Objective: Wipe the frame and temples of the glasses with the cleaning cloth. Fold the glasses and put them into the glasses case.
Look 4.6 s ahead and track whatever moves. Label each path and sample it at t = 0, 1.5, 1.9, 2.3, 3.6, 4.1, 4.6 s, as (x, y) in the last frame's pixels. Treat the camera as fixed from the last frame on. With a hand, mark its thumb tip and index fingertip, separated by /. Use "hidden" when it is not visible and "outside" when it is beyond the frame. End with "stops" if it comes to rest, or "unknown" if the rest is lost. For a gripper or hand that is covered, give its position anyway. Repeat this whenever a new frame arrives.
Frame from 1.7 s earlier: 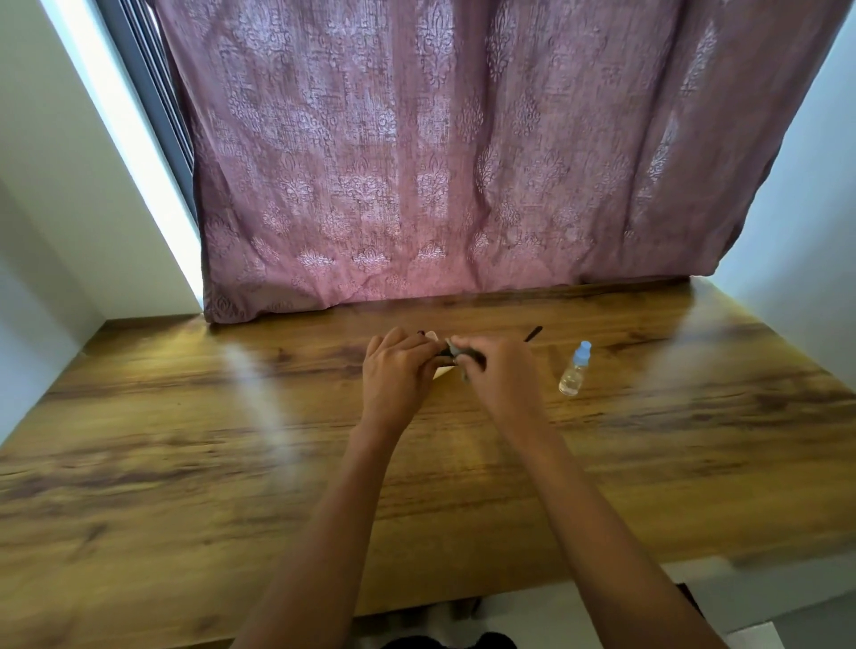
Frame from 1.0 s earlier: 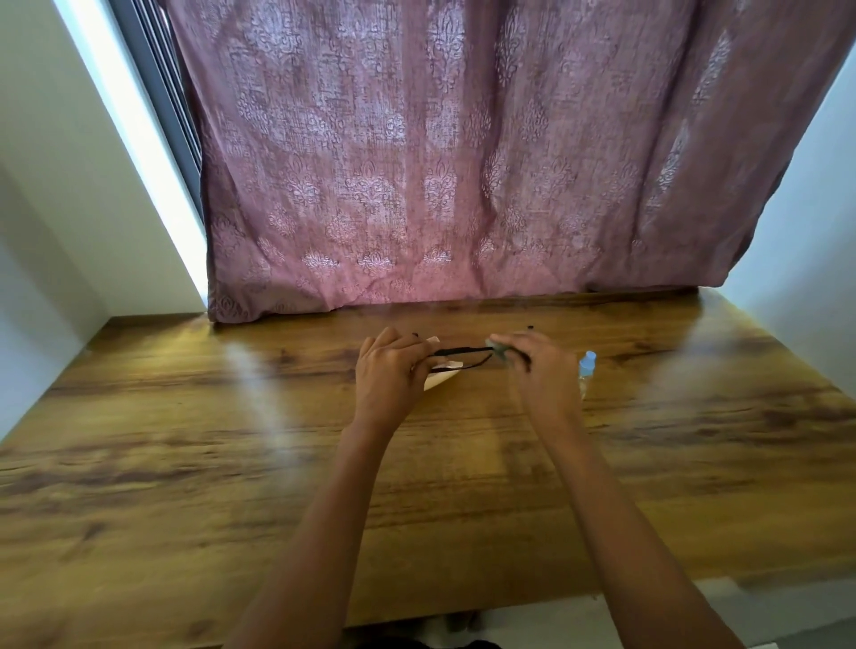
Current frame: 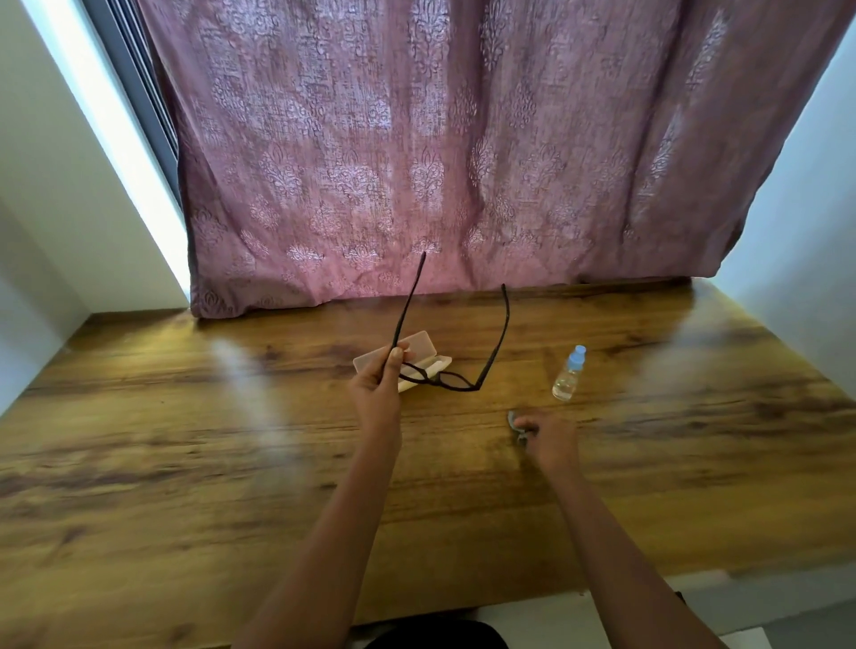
black-framed glasses: (439, 379) (442, 379) (440, 377) (450, 374) (461, 371) (462, 336) (462, 330)
translucent glasses case: (408, 361) (408, 361) (408, 361) (408, 361) (408, 361) (408, 361) (418, 343)
left hand: (398, 351)/(407, 345) (380, 355)/(376, 332) (379, 352)/(369, 325) (397, 352)/(397, 323) (408, 352)/(423, 355) (351, 357)/(336, 361) (374, 386)/(362, 390)
right hand: (532, 433)/(517, 420) (498, 370)/(504, 353) (492, 375)/(486, 361) (505, 368)/(498, 356) (510, 360)/(503, 352) (506, 335)/(507, 331) (502, 326)/(500, 322)

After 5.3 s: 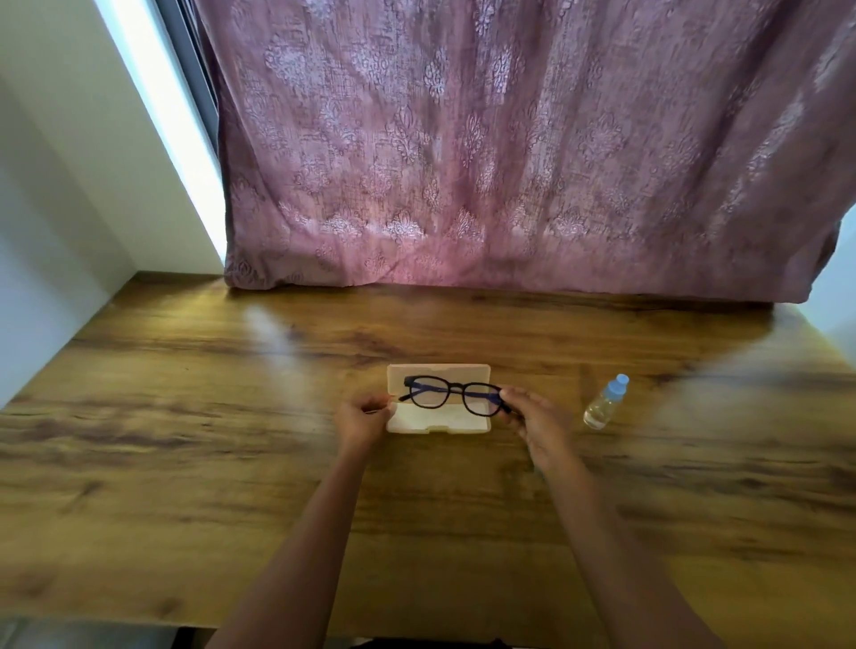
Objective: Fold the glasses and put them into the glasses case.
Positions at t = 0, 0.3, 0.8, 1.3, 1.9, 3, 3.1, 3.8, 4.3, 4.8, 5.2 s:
black-framed glasses: (456, 393) (441, 430) (428, 433) (424, 429) (424, 428) (425, 429) (425, 430) (424, 432) (425, 426) (433, 417) (433, 417)
translucent glasses case: (439, 399) (430, 417) (426, 420) (423, 417) (422, 413) (425, 416) (425, 417) (425, 417) (434, 406) stops
left hand: (393, 406)/(388, 397) (387, 420)/(381, 410) (385, 430)/(381, 415) (384, 430)/(379, 415) (385, 430)/(383, 416) (387, 428)/(383, 411) (386, 430)/(382, 413) (385, 433)/(380, 416) (387, 412)/(388, 403) (518, 410)/(510, 399) (553, 460)/(535, 435)
right hand: (499, 392)/(497, 388) (487, 423)/(484, 420) (476, 430)/(478, 421) (464, 426)/(473, 411) (464, 429)/(474, 411) (480, 435)/(484, 415) (480, 433)/(484, 414) (474, 432)/(473, 411) (476, 425)/(478, 410) (551, 424)/(543, 420) (571, 445)/(571, 450)

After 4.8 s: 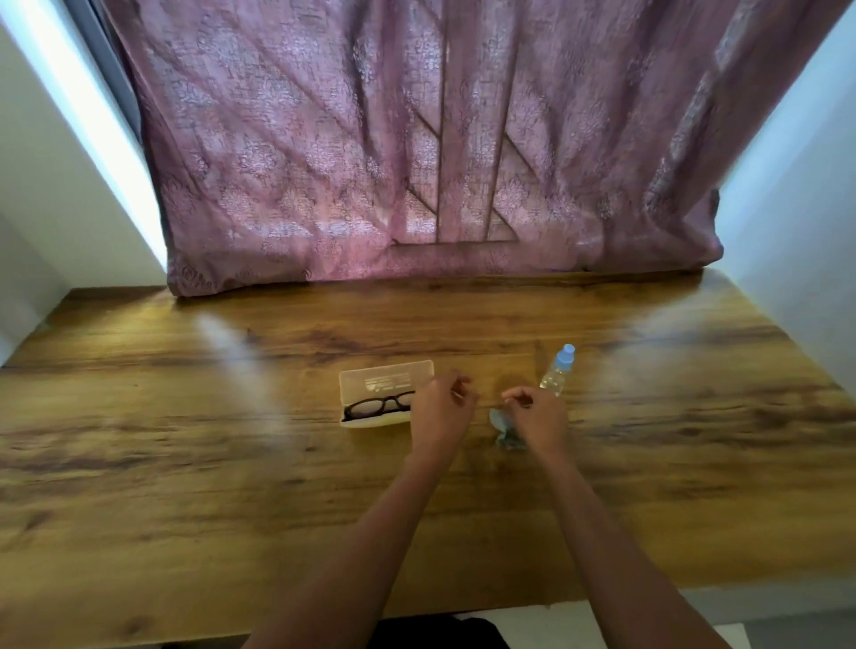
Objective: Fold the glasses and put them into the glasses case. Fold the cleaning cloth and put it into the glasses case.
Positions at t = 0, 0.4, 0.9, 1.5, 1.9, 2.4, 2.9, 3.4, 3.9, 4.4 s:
gray-green cleaning cloth: (506, 427) (516, 431) (511, 401) (489, 299) (467, 317) (480, 302) (470, 324) (464, 308) (480, 306) (474, 304)
left hand: (476, 388)/(468, 379) (514, 432)/(496, 411) (494, 378)/(490, 381) (436, 272)/(455, 285) (468, 278)/(468, 295) (435, 297)/(437, 300) (452, 292)/(455, 297) (455, 290)/(455, 293) (472, 291)/(468, 299) (465, 273)/(466, 281)
right hand: (509, 398)/(502, 395) (529, 416)/(531, 421) (517, 386)/(514, 388) (507, 269)/(501, 272) (480, 259)/(469, 264) (506, 262)/(506, 255) (458, 281)/(464, 285) (495, 255)/(480, 264) (464, 271)/(461, 264) (476, 272)/(475, 283)

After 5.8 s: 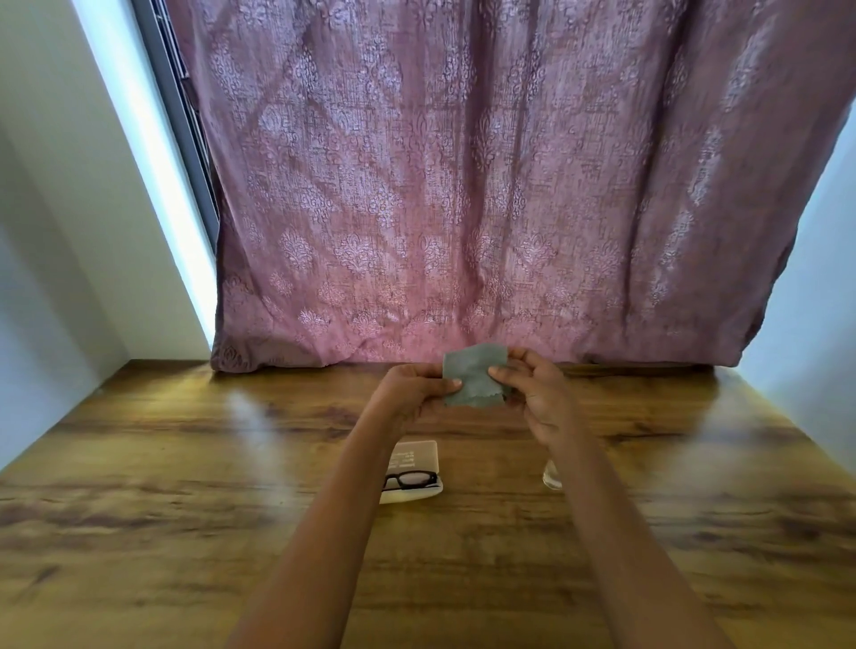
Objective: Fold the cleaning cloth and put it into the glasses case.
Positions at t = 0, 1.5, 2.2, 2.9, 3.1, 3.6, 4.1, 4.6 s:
black-framed glasses: (393, 480) (393, 480) (393, 480) (393, 480) (399, 486) (371, 493) stops
gray-green cleaning cloth: (475, 375) (485, 376) (445, 404) (437, 435) (446, 446) (388, 487) (406, 492) (416, 491)
left hand: (460, 388)/(462, 376) (465, 363)/(467, 363) (382, 402)/(376, 402) (350, 467)/(350, 456) (353, 478)/(358, 466) stops
right hand: (485, 371)/(493, 353) (491, 369)/(494, 367) (443, 396)/(444, 390) (435, 426)/(442, 422) (445, 437)/(449, 434) (397, 472)/(396, 468) (417, 475)/(420, 473) (438, 470)/(458, 468)

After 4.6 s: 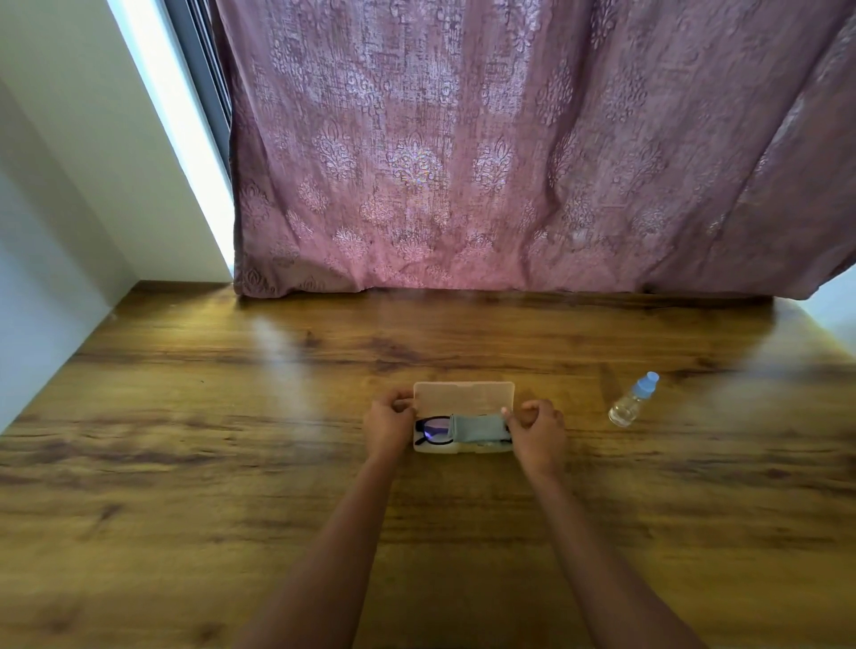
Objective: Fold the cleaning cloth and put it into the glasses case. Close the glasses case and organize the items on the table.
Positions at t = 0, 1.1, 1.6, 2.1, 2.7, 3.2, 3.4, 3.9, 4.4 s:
translucent glasses case: (463, 416) (476, 415) (481, 410) (483, 427) (478, 459) stops
small clear spray bottle with blue cap: (633, 400) (633, 400) (633, 400) (633, 400) (633, 400) (633, 400) (633, 400) (637, 398) (615, 403)
left hand: (410, 409)/(415, 397) (437, 404)/(430, 404) (445, 407)/(434, 404) (452, 424)/(438, 420) (444, 460)/(428, 453) (498, 386)/(486, 371) (562, 379)/(550, 367) (618, 400)/(627, 382) (602, 406)/(604, 383)
right hand: (505, 408)/(524, 405) (515, 406)/(524, 401) (515, 405)/(520, 408) (520, 422)/(530, 423) (515, 447)/(527, 441) (598, 433)/(600, 431) (650, 427)/(653, 417) (644, 415)/(649, 389) (621, 415)/(625, 386)

